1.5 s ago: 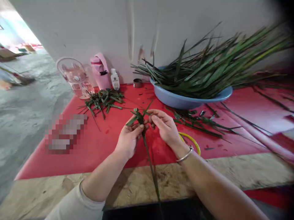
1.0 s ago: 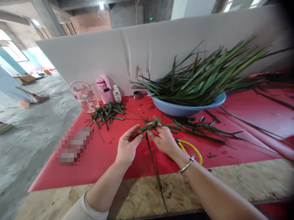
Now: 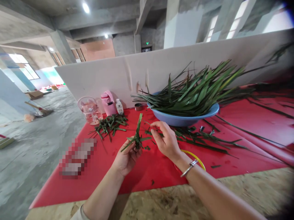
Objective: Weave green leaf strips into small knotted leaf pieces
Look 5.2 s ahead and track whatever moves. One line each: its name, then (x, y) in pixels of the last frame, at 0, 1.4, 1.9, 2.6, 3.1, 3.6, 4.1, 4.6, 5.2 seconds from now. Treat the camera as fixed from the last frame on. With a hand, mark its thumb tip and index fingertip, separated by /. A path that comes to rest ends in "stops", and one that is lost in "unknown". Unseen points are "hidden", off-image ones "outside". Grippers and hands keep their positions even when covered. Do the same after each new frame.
knotted green leaf piece: (137, 140) (143, 145) (145, 148) (140, 144) (137, 141) (139, 139) (145, 135) (142, 136) (158, 125)
left hand: (135, 142)/(133, 140) (142, 147)/(142, 149) (141, 148)/(142, 152) (138, 143)/(139, 146) (136, 142)/(137, 141) (137, 141)/(141, 140) (147, 152)/(152, 163) (146, 147)/(147, 156) (125, 135)/(133, 141)
right hand: (153, 131)/(150, 127) (145, 139)/(149, 143) (146, 143)/(150, 144) (145, 142)/(145, 147) (149, 137)/(145, 140) (139, 145)/(140, 140) (147, 134)/(149, 135) (143, 132)/(147, 135) (156, 123)/(154, 129)

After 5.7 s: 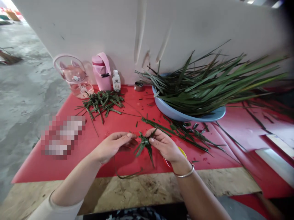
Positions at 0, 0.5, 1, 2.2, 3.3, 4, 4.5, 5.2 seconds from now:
knotted green leaf piece: (145, 141) (139, 140) (148, 131) (148, 137) (141, 134) (144, 133) (141, 133) (147, 135)
left hand: (131, 134)/(134, 138) (136, 147)/(136, 140) (135, 131)/(133, 131) (149, 142)/(150, 145) (140, 134)/(139, 140) (142, 134)/(141, 142) (146, 136)/(145, 134) (145, 139)/(143, 141)
right hand: (149, 139)/(147, 136) (147, 150)/(147, 151) (148, 141)/(147, 144) (146, 130)/(147, 131) (146, 139)/(142, 139) (151, 129)/(152, 136) (153, 138)/(148, 142) (149, 143)/(150, 135)

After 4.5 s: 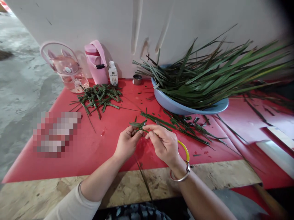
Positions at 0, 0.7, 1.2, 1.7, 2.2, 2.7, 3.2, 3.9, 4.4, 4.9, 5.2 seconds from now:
knotted green leaf piece: (140, 126) (146, 129) (154, 131) (152, 131) (149, 129) (143, 130) (143, 132) (143, 131) (142, 129) stops
left hand: (146, 130)/(145, 129) (145, 133)/(143, 136) (148, 134)/(141, 118) (147, 136)/(142, 125) (145, 132)/(146, 134) (141, 130)/(142, 135) (142, 132)/(143, 137) (138, 132)/(142, 129) (137, 131)/(140, 129) (139, 131)/(142, 128) (137, 131)/(140, 130)
right hand: (153, 131)/(148, 136) (149, 137)/(150, 129) (155, 132)/(156, 131) (155, 133)/(154, 134) (150, 129)/(147, 130) (155, 143)/(148, 135) (149, 144)/(143, 141) (144, 136)/(148, 141) (145, 134)/(147, 138) (147, 129)/(144, 128) (147, 132)/(146, 131)

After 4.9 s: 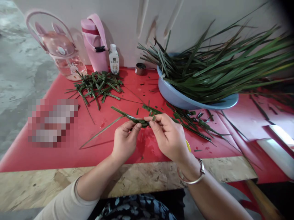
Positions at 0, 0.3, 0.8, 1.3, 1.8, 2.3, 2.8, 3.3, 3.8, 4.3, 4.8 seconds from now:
knotted green leaf piece: (143, 123) (143, 121) (137, 118) (140, 121) (142, 121) (142, 122) (142, 122) (143, 121) (144, 123) (145, 123) (154, 137)
left hand: (142, 124)/(145, 121) (140, 124)/(143, 123) (134, 119)/(137, 120) (137, 121)/(140, 123) (137, 123)/(139, 118) (137, 124)/(139, 120) (136, 125)/(140, 118) (138, 127)/(142, 120) (137, 127)/(141, 124) (138, 128)/(142, 124) (152, 134)/(155, 132)
right hand: (151, 123)/(147, 121) (151, 125)/(150, 124) (158, 127)/(152, 124) (146, 136)/(135, 135) (144, 123)/(148, 131) (143, 123)/(147, 129) (144, 122)/(144, 128) (146, 121)/(148, 129) (146, 124)/(147, 129) (146, 128)/(146, 131) (152, 130)/(153, 132)

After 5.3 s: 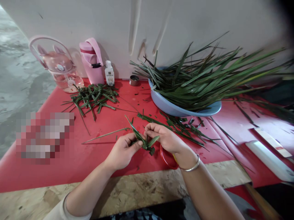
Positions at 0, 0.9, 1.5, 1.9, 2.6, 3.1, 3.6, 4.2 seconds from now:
knotted green leaf piece: (146, 145) (138, 134) (138, 135) (138, 133) (138, 132) (137, 132) (138, 132) (136, 129)
left hand: (145, 142)/(148, 140) (135, 134)/(126, 119) (136, 135)/(124, 117) (141, 134)/(141, 131) (137, 134)/(134, 132) (137, 133)/(135, 130) (135, 132)/(134, 131) (133, 130)/(134, 126)
right hand: (146, 131)/(147, 134) (149, 139)/(146, 135) (144, 134)/(141, 136) (141, 134)/(136, 135) (141, 134)/(138, 136) (139, 136)/(136, 137) (140, 134)/(137, 134) (140, 133)/(137, 132)

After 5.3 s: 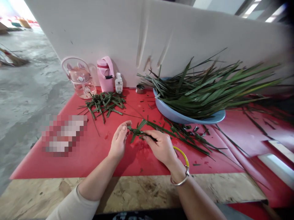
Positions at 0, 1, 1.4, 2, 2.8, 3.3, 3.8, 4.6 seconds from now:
knotted green leaf piece: (136, 132) (134, 127) (135, 129) (132, 130) (133, 133) (132, 135) (131, 135) (134, 132)
left hand: (125, 126)/(130, 123) (132, 130)/(130, 127) (125, 125)/(127, 123) (127, 126)/(128, 122) (127, 129)/(129, 125) (126, 130)/(130, 128) (127, 130)/(130, 131) (126, 132)/(125, 135)
right hand: (145, 136)/(141, 134) (132, 134)/(134, 136) (132, 135)/(130, 135) (135, 132)/(137, 143) (138, 135)/(136, 142) (136, 137)/(135, 144) (133, 138)/(134, 145) (138, 135)/(134, 136)

